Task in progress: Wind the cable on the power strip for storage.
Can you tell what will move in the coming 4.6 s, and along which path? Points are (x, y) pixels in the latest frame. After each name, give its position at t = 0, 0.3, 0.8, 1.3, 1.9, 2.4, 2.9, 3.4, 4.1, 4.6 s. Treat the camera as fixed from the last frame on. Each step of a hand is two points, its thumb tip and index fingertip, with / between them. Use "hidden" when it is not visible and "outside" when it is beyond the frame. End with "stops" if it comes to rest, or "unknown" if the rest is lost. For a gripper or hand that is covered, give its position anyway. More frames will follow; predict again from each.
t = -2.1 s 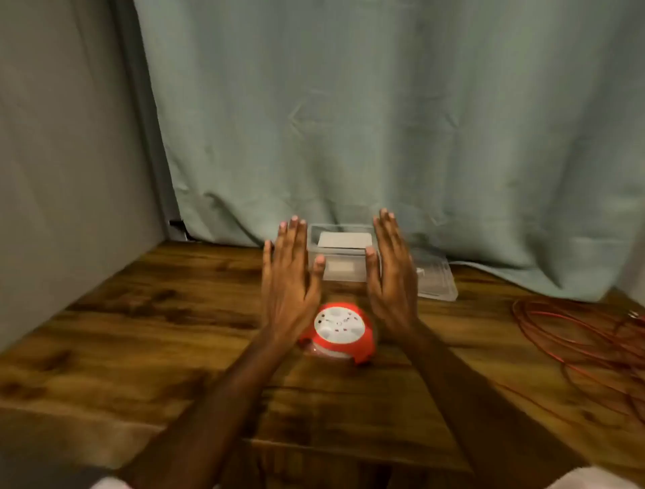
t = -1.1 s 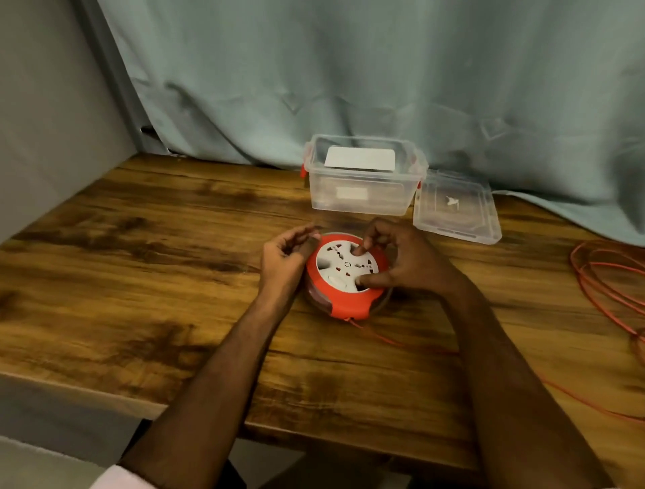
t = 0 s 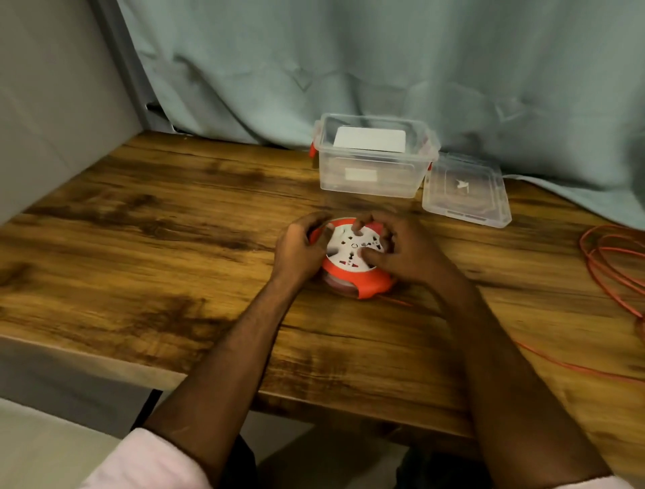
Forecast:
round red and white power strip reel with cable: (355, 255) (358, 260) (343, 251) (340, 254) (345, 258) (345, 258) (347, 261) (346, 258) (347, 262) (347, 257)
left hand: (331, 225)/(328, 212) (327, 230)/(334, 216) (318, 219)/(318, 209) (308, 219)/(314, 213) (305, 223)/(318, 214) (305, 223)/(315, 216) (308, 222)/(316, 215) (307, 223)/(317, 216) (309, 222)/(318, 215) (320, 211)/(330, 226)
right hand: (358, 254)/(356, 233) (367, 268)/(365, 233) (338, 265)/(364, 237) (337, 251)/(343, 234) (342, 272)/(357, 234) (353, 261)/(344, 232) (348, 276)/(362, 229) (343, 257)/(354, 246) (353, 273)/(364, 243) (349, 272)/(374, 253)

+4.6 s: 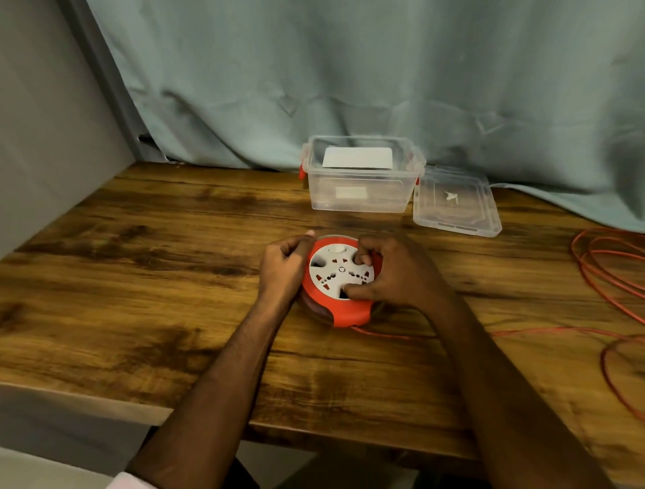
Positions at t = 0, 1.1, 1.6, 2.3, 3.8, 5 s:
left hand: (312, 232)/(323, 246) (310, 244)/(321, 239) (314, 243)/(327, 238) (314, 247)/(325, 241) (311, 245)/(297, 220) (312, 246)/(301, 227)
right hand: (344, 293)/(369, 272) (359, 288)/(348, 232) (330, 281)/(360, 277) (365, 291)/(360, 209) (340, 289)/(365, 251) (338, 293)/(361, 260)

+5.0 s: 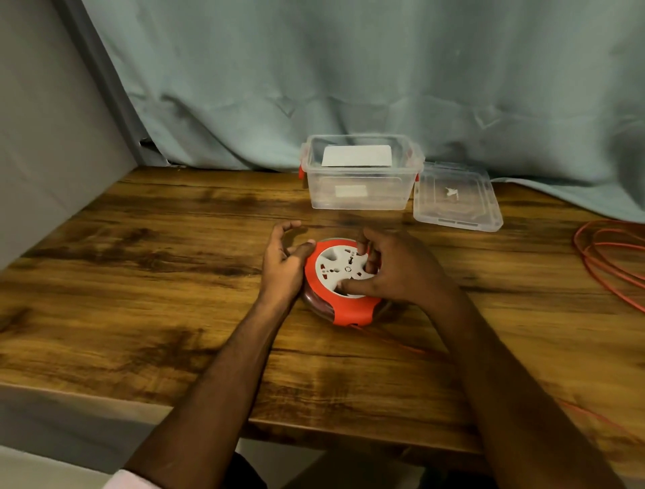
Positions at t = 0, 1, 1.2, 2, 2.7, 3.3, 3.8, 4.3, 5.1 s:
right hand: (339, 290)/(361, 257) (359, 294)/(353, 227) (356, 295)/(361, 229) (342, 274)/(353, 258) (360, 296)/(356, 227) (331, 285)/(365, 282) (368, 286)/(347, 228) (359, 300)/(351, 218) (370, 285)/(345, 237)

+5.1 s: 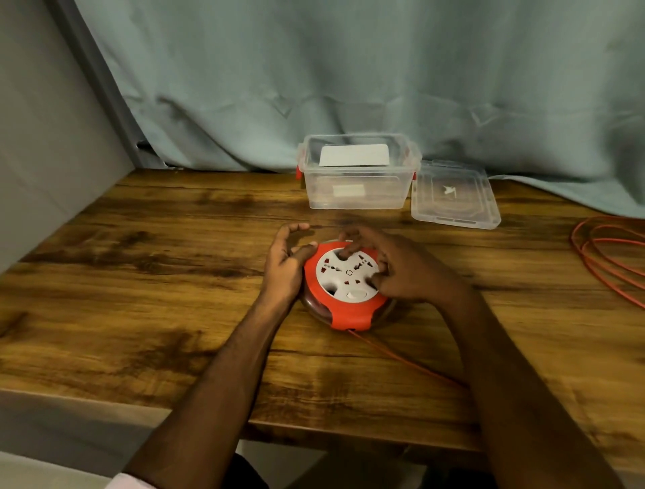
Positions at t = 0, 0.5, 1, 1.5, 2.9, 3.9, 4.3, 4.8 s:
right hand: (368, 284)/(343, 237) (354, 296)/(349, 221) (333, 286)/(368, 274) (365, 278)/(344, 252) (327, 282)/(360, 277) (345, 296)/(348, 245) (332, 281)/(363, 276) (363, 282)/(343, 227)

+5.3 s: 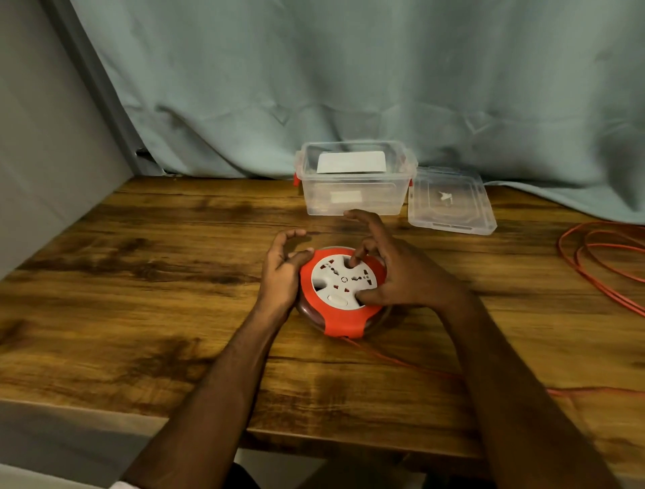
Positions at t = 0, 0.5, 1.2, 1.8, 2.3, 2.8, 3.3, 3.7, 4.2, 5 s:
round red and white power strip reel with cable: (343, 288) (344, 277) (349, 256) (350, 255) (351, 261) stops
left hand: (311, 252)/(306, 235) (307, 242)/(318, 238) (316, 226)/(327, 219) (317, 223)/(329, 217) (320, 226)/(333, 220) stops
right hand: (353, 300)/(347, 213) (353, 289)/(347, 240) (349, 269)/(362, 249) (370, 258)/(346, 232) (360, 275)/(355, 232) (347, 257)/(366, 253) (369, 269)/(343, 216) (359, 273)/(350, 217) (350, 274)/(375, 251) (346, 270)/(360, 240)

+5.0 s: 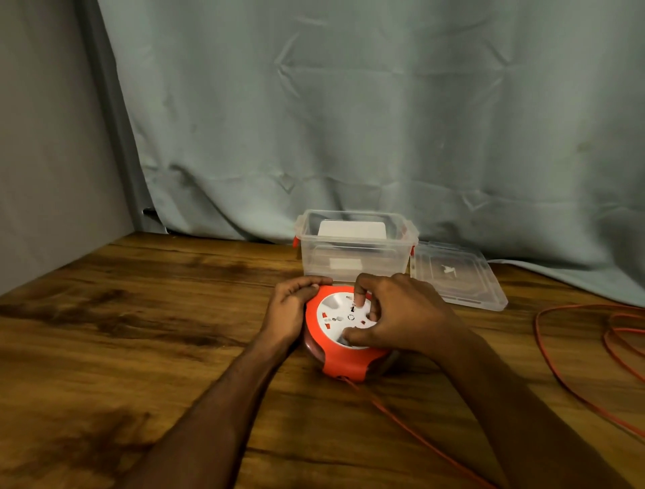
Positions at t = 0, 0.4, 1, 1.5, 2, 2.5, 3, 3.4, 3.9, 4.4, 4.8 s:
right hand: (341, 337)/(358, 303) (344, 319)/(348, 301) (357, 345)/(357, 293) (333, 327)/(357, 319) (370, 331)/(338, 284) (334, 335)/(365, 314) (372, 321)/(340, 303) (351, 339)/(346, 290) (351, 320)/(356, 310) (373, 325)/(329, 284) (347, 342)/(346, 297)

